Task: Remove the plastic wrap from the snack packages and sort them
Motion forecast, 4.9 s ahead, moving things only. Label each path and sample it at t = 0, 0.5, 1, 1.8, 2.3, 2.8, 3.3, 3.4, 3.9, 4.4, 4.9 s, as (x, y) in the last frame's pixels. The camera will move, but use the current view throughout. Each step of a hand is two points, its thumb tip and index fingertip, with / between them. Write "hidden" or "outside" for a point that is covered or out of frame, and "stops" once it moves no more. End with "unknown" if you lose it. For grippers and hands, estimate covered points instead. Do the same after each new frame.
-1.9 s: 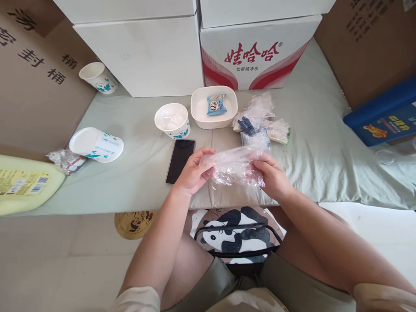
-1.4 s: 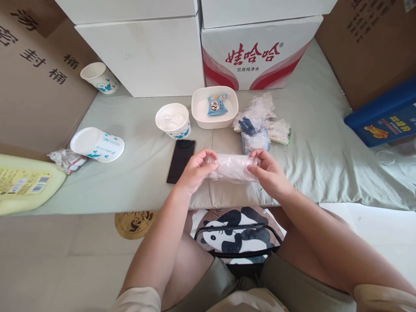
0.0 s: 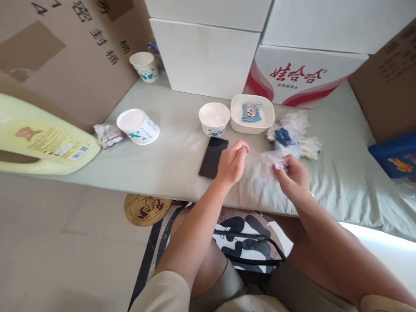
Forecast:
light blue snack package: (287, 151) (287, 151) (287, 151) (286, 152) (269, 150) (255, 155) (261, 162) (258, 160) (263, 176) stops
clear plastic wrap: (289, 149) hidden hidden (290, 150) (273, 149) (258, 155) (264, 161) (261, 159) (264, 173) (262, 171) (255, 168)
white utility knife: (296, 183) (296, 183) (296, 183) (296, 183) (296, 183) (287, 170) (276, 172) (278, 171) (293, 169) (317, 173) (317, 173)
left hand: (243, 148)/(247, 155) (238, 164)/(241, 165) (239, 167)/(241, 169) (260, 168)/(261, 172) (276, 155)/(263, 149) (260, 160)/(247, 145) (262, 172)/(254, 153) (259, 170)/(251, 152) (264, 185)/(266, 163) (259, 158)/(256, 162) (247, 159)/(241, 151)
right hand: (270, 163)/(278, 169) (213, 124)/(211, 122) (205, 118)/(205, 119) (289, 158)/(291, 147) (295, 174)/(301, 161) (297, 175)/(288, 179) (280, 176)/(270, 176) (283, 174)/(273, 175) (295, 171)/(291, 168) (280, 181)/(275, 171) (279, 179)/(270, 173)

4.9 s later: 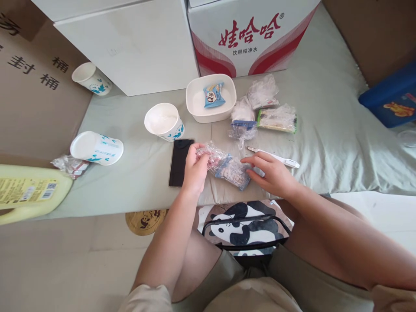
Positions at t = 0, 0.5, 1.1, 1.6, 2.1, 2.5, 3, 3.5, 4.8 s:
light blue snack package: (233, 171) (234, 172) (240, 170) (241, 167) (241, 164) (237, 162) (240, 163) (242, 160) (246, 162)
clear plastic wrap: (222, 163) (226, 161) (228, 161) (230, 161) (231, 159) (228, 158) (229, 158) (236, 159) (239, 163)
left hand: (211, 155)/(204, 147) (219, 155)/(210, 147) (215, 154)/(208, 147) (213, 153)/(207, 147) (211, 152)/(206, 147) (212, 153)/(208, 147) (210, 152)/(205, 146) (203, 158)/(209, 146) (212, 161)/(213, 173)
right hand: (249, 169)/(240, 164) (249, 172)/(230, 172) (253, 167)/(241, 176) (252, 164)/(247, 163) (259, 157)/(246, 156) (250, 168)/(239, 170) (257, 163)/(249, 167) (271, 153)/(266, 150) (270, 155)/(271, 164)

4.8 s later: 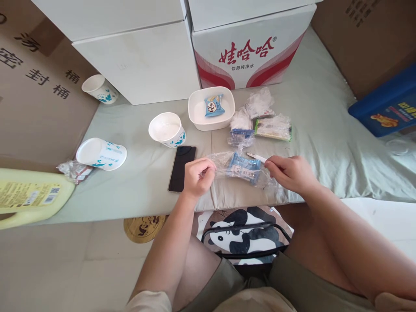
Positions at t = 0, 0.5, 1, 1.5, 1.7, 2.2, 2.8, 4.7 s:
light blue snack package: (245, 168) (250, 169) (250, 169) (249, 169) (248, 169) (248, 171) (246, 173) (240, 153)
clear plastic wrap: (238, 169) (242, 171) (239, 177) (241, 183) (240, 183) (238, 185) (233, 184) (198, 174)
left hand: (212, 167)/(213, 179) (228, 181)/(214, 193) (225, 169)/(227, 168) (227, 168)/(231, 160) (224, 167)/(227, 164) (229, 162)/(228, 166) (224, 161)/(222, 166) (174, 165)/(165, 164)
right hand: (268, 162)/(269, 170) (283, 152)/(285, 161) (262, 181)/(267, 186) (258, 171)/(256, 166) (258, 167)/(257, 165) (251, 178)/(253, 166) (255, 170)/(247, 164) (234, 150)/(233, 138)

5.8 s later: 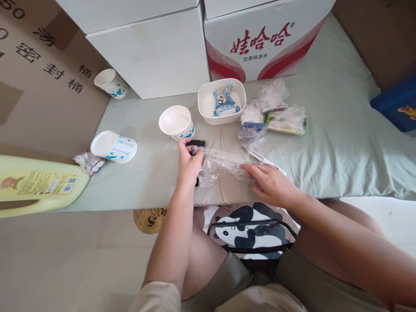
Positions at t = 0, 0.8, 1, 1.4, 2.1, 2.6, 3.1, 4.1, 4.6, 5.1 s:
clear plastic wrap: (221, 165) (238, 159) (238, 159) (242, 158) (248, 155) (252, 164) (239, 167) (250, 163) (248, 172) (255, 175)
left hand: (204, 153)/(191, 141) (222, 173)/(230, 154) (223, 168)/(225, 149) (231, 184)/(237, 168) (218, 171)/(218, 166) (220, 177)/(225, 168) (212, 172)/(222, 163) (211, 177)/(225, 165) (213, 173)/(212, 170) (222, 184)/(222, 169)
right hand: (256, 182)/(240, 169) (265, 179)/(256, 175) (267, 173)/(264, 176) (278, 163)/(276, 162) (288, 147)/(291, 151) (286, 149)/(289, 151) (270, 164)/(271, 167) (284, 147)/(287, 149) (283, 149)/(283, 151) (283, 147)/(283, 150)

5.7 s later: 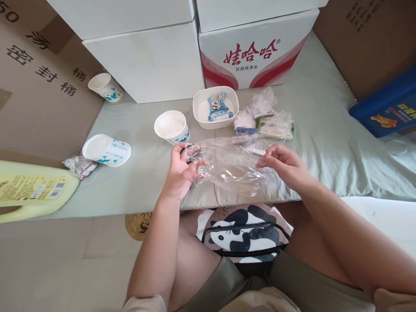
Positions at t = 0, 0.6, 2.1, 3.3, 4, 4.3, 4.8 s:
clear plastic wrap: (233, 163) (238, 161) (229, 155) (230, 157) (229, 156) (228, 152) (229, 152)
left hand: (200, 166)/(189, 147) (209, 167)/(199, 151) (199, 153)/(187, 147) (198, 153)/(192, 156) (184, 150)/(183, 157) (180, 149)/(180, 153) (195, 152)/(182, 139)
right hand: (262, 156)/(268, 159) (276, 151)/(286, 152) (285, 142)/(267, 140) (309, 134)/(283, 146) (276, 143)/(274, 144) (271, 151)/(273, 148) (280, 146)/(273, 145)

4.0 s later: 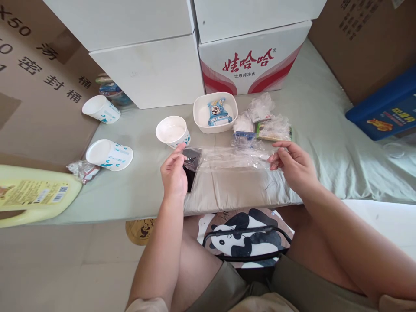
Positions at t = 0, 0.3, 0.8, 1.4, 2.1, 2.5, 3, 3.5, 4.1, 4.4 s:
clear plastic wrap: (229, 159) (228, 156) (228, 156) (238, 172) (237, 208) (234, 173) (236, 170) (235, 172) (235, 178) (238, 181)
left hand: (185, 154)/(184, 161) (181, 153)/(181, 158) (195, 157)/(183, 143) (205, 164)/(202, 152) (201, 164)/(204, 157) (226, 176)/(229, 177) (234, 178)/(223, 159) (225, 172)/(213, 150) (222, 174)/(226, 173) (227, 178)/(227, 180)
right hand: (274, 147)/(272, 147) (270, 154)/(272, 151) (278, 150)/(272, 149) (286, 147)/(279, 150) (244, 204)/(245, 207) (244, 173)/(245, 178) (244, 168)/(248, 170) (249, 167)/(248, 156) (248, 172)/(244, 172) (252, 176)/(250, 178)

